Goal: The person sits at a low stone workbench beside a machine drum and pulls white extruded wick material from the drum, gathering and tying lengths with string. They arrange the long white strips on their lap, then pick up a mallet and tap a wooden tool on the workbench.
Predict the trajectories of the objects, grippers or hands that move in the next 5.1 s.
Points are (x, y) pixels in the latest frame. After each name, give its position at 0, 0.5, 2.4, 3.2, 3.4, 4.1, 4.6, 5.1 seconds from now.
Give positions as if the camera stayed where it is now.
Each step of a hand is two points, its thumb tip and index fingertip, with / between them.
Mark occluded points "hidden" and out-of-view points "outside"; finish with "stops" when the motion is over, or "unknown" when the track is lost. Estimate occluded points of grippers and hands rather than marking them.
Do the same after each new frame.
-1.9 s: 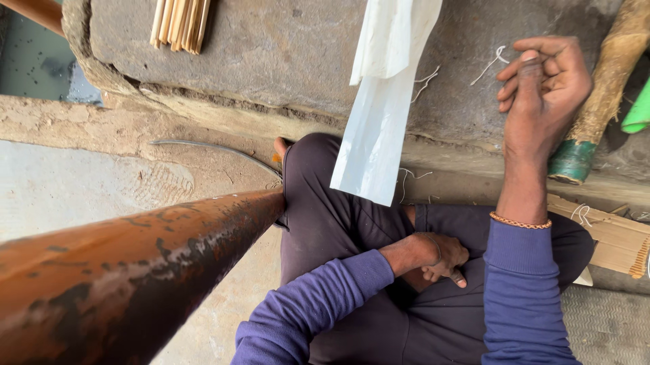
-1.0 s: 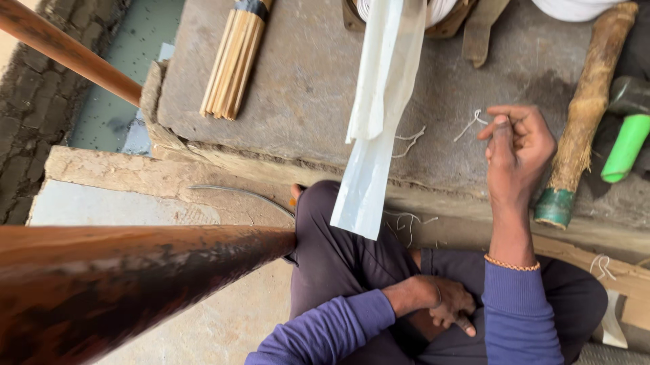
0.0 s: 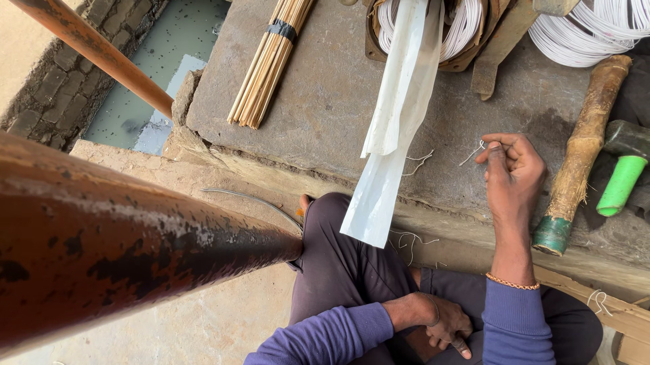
knotted white string: (480, 147) (480, 147) (480, 147) (471, 134) (471, 135) (478, 148) (476, 159) (477, 155)
right hand: (492, 144)/(486, 139) (496, 146)/(491, 142) (567, 146)/outside (462, 159)/(496, 127) (462, 159)/(487, 132) (496, 145)/(496, 149) (488, 147)/(522, 136) (477, 149)/(485, 138)

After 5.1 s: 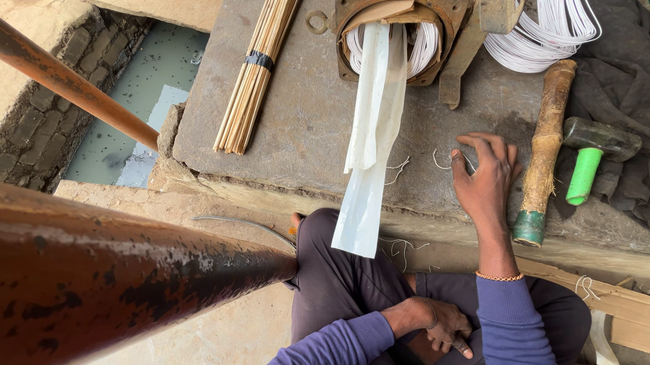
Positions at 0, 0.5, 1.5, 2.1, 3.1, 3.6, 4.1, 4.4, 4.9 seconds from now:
knotted white string: (453, 160) (453, 155) (497, 164) stops
right hand: (453, 155)/(458, 143) (438, 155)/(454, 144) (499, 144)/(494, 134) (461, 157)/(456, 164) (419, 151)/(419, 140) (424, 151)/(420, 144) (424, 148)/(418, 144) (423, 149)/(418, 144) (428, 148)/(423, 146)

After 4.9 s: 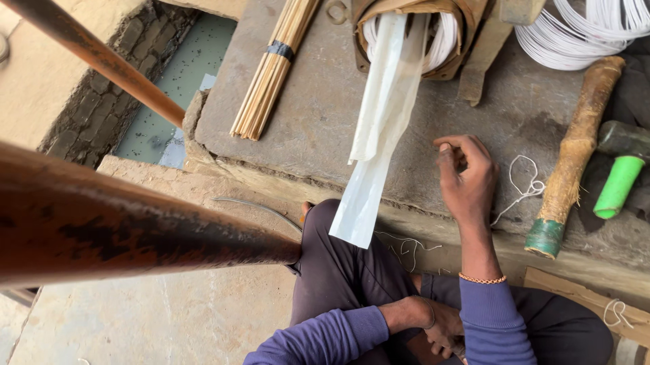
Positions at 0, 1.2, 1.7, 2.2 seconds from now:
left hand: (464, 357)/(466, 355) (473, 348)/(476, 344) (471, 353)/(475, 352) (474, 360)/(468, 356)
right hand: (444, 146)/(440, 144) (423, 87)/(433, 69) (339, 102)/(252, 143) (476, 128)/(459, 153)

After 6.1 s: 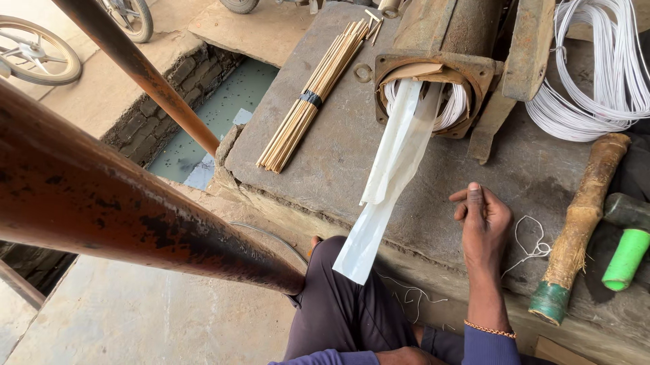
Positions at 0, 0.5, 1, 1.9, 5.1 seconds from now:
right hand: (472, 186)/(453, 199) (473, 187)/(453, 199) (473, 186)/(454, 200) (476, 189)/(457, 206) (453, 218)/(445, 226)

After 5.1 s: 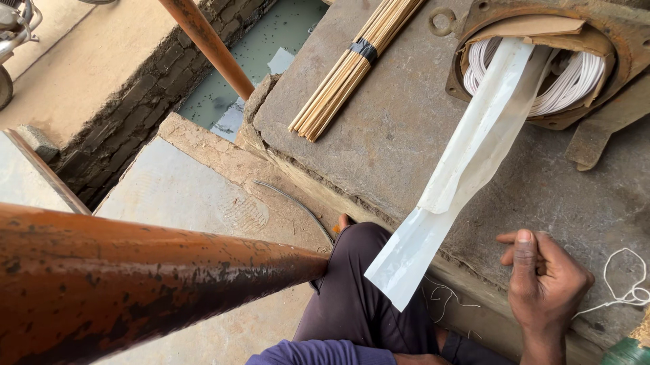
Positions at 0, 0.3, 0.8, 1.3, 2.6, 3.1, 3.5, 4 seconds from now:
long wide white strip: (459, 193) (459, 193) (459, 193) (459, 193) (459, 193) (450, 215) (465, 212) (482, 221)
shorter folded white strip: (473, 127) (473, 127) (473, 127) (473, 127) (473, 127) (458, 141) (450, 144) (451, 151)
right hand: (522, 230)/(506, 236) (513, 231)/(501, 237) (514, 228)/(501, 234) (533, 230)/(509, 239) (579, 234)/(538, 241) (580, 233)/(540, 239) (583, 233)/(541, 240) (578, 231)/(540, 238)

